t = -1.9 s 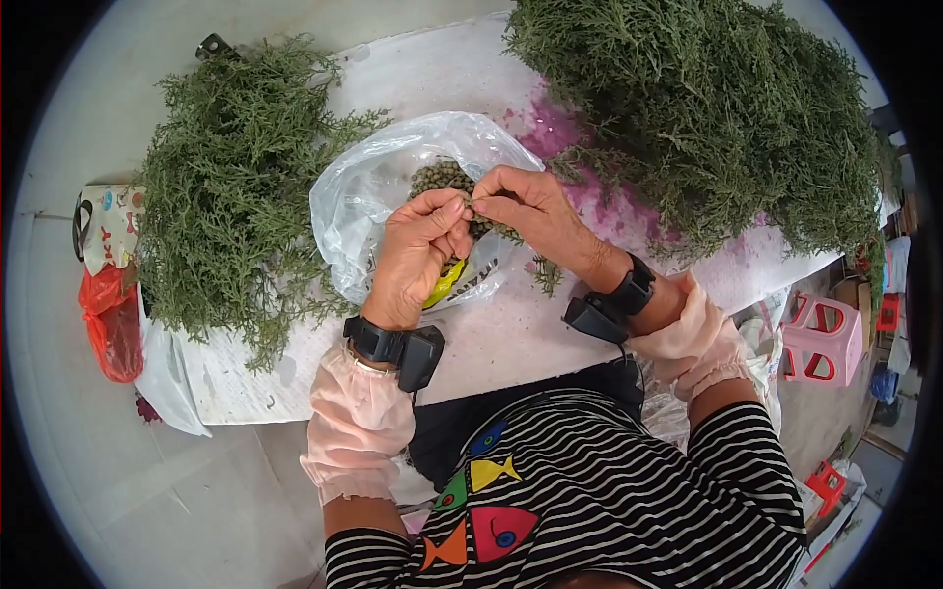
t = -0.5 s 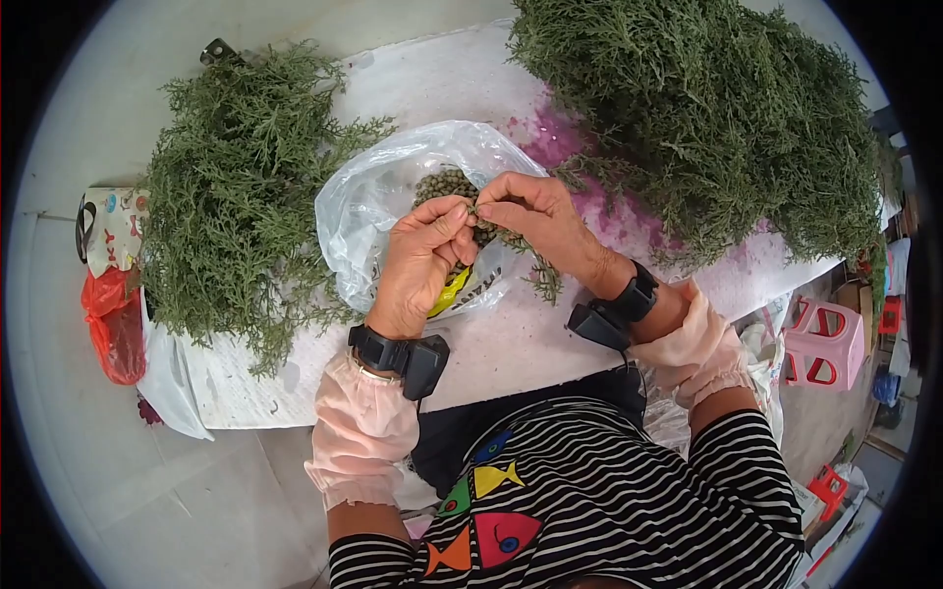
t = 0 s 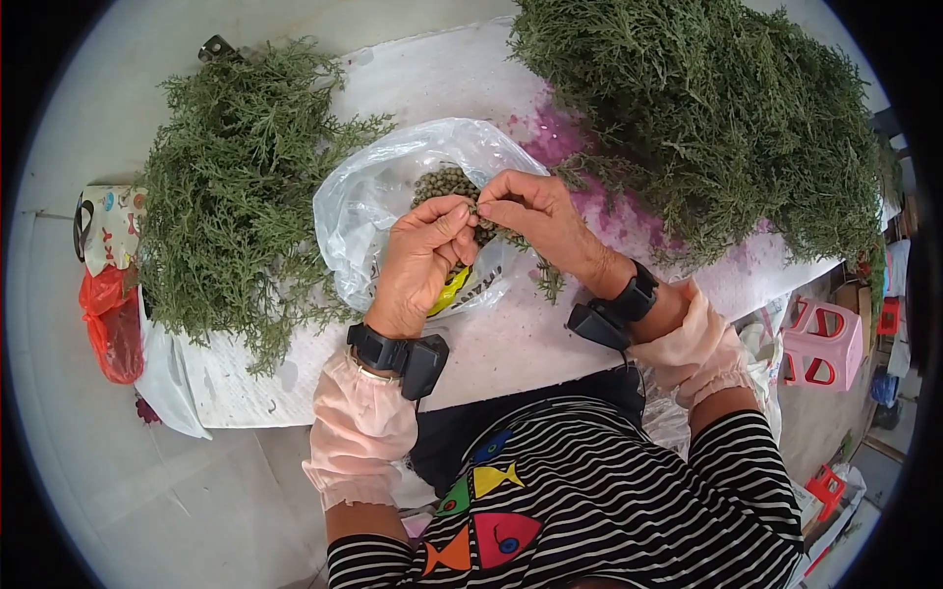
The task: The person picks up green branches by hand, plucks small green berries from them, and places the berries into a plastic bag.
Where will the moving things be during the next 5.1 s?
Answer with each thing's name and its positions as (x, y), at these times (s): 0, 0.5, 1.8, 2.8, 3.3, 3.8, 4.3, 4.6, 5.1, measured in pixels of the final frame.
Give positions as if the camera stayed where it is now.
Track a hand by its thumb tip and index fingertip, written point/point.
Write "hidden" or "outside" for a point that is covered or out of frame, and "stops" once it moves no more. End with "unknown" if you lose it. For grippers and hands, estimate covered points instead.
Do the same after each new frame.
small green cypress sprig: (541, 268) (543, 270) (539, 269) (517, 231) (501, 258) (335, 236) hidden hidden hidden
small green cypress sprig: hidden hidden hidden hidden hidden hidden (588, 174) (648, 161) (681, 197)
left hand: (457, 208)/(466, 203) (458, 209)/(466, 204) (457, 209)/(468, 203) (521, 240)/(513, 213) (479, 251)/(476, 237) (302, 225)/(305, 214) (176, 227)/(169, 207) (451, 249)/(455, 201) (632, 223)/(633, 215)
right hand: (488, 209)/(485, 212) (489, 212)/(487, 215) (486, 210)/(482, 213) (506, 151)/(492, 143) (553, 154)/(534, 149) (598, 171)/(588, 155) (619, 160)/(617, 156) (672, 107)/(659, 103) (741, 212)/(730, 197)

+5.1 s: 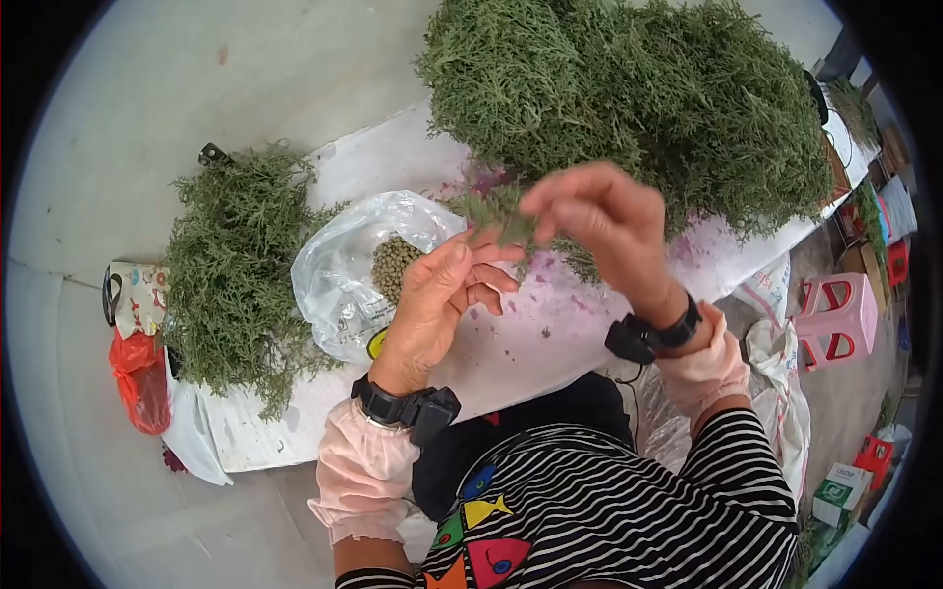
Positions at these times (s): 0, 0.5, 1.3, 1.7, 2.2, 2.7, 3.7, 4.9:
small green cypress sprig: (498, 216) (444, 287) (458, 320) (438, 358) (440, 339) (458, 310) (457, 305) (433, 293)
left hand: (481, 249)/(499, 242) (425, 272)/(435, 282) (395, 319)/(403, 305) (397, 311)/(395, 298) (383, 319)/(373, 303) (381, 301)/(376, 287) (402, 306)/(400, 299) (374, 267)/(384, 255)
right hand: (564, 208)/(550, 199) (487, 230)/(470, 210) (414, 290)/(409, 288) (415, 311)/(414, 298) (406, 322)/(401, 321) (416, 283)/(417, 285) (419, 267)/(416, 268) (397, 249)/(394, 252)

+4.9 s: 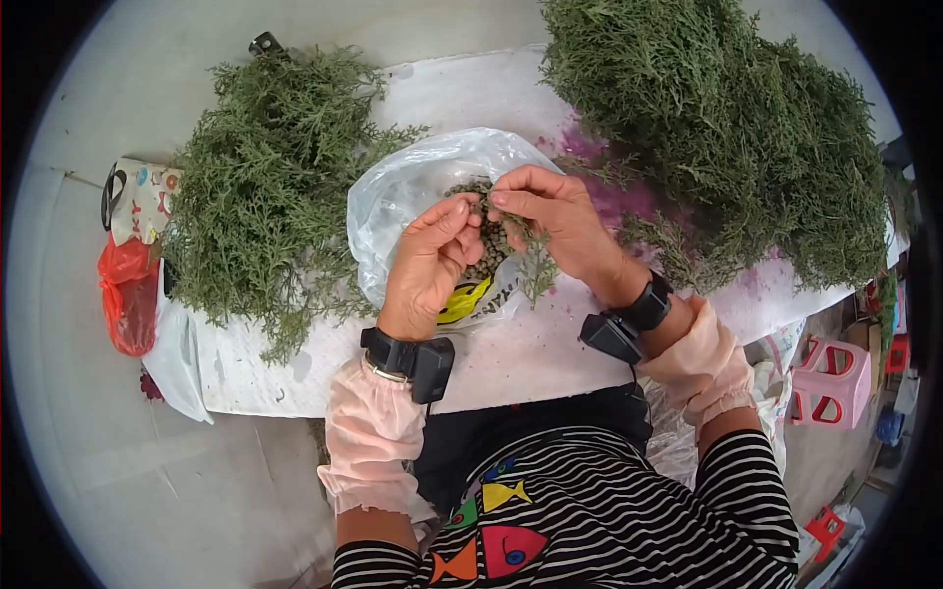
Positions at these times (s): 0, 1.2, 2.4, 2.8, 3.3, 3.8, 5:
small green cypress sprig: (530, 256) (538, 277) stops
right hand: (505, 195)/(498, 197) (505, 220)/(503, 220) stops

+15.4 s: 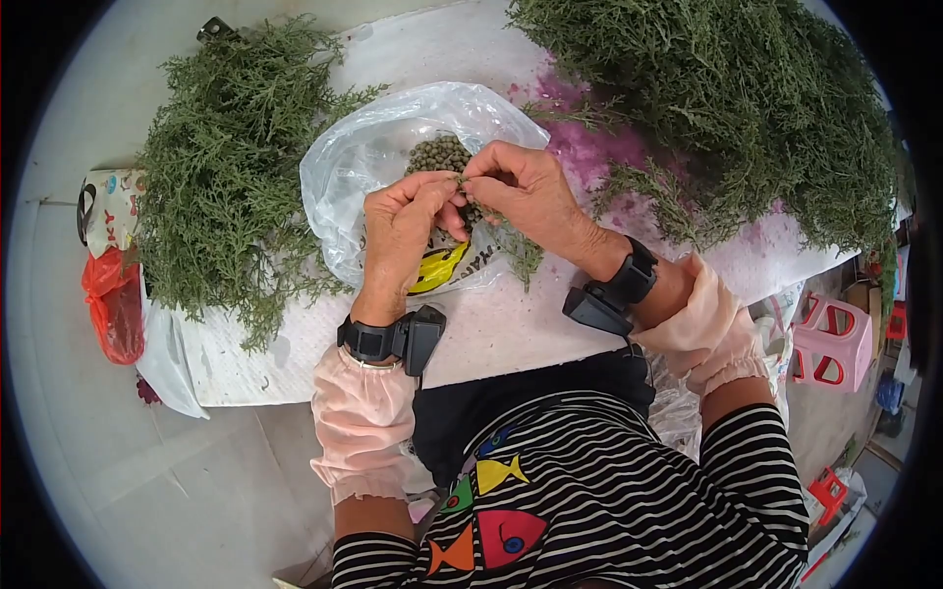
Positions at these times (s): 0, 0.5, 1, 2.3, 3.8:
left hand: (447, 184)/(462, 181) (449, 186)/(462, 183) (447, 186)/(462, 185) (144, 136)/(164, 127) (647, 205)/(631, 172)
right hand: (472, 186)/(472, 187) (471, 188)/(471, 187) (470, 189)/(470, 188) (728, 237)/(730, 194) (779, 176)/(780, 178)

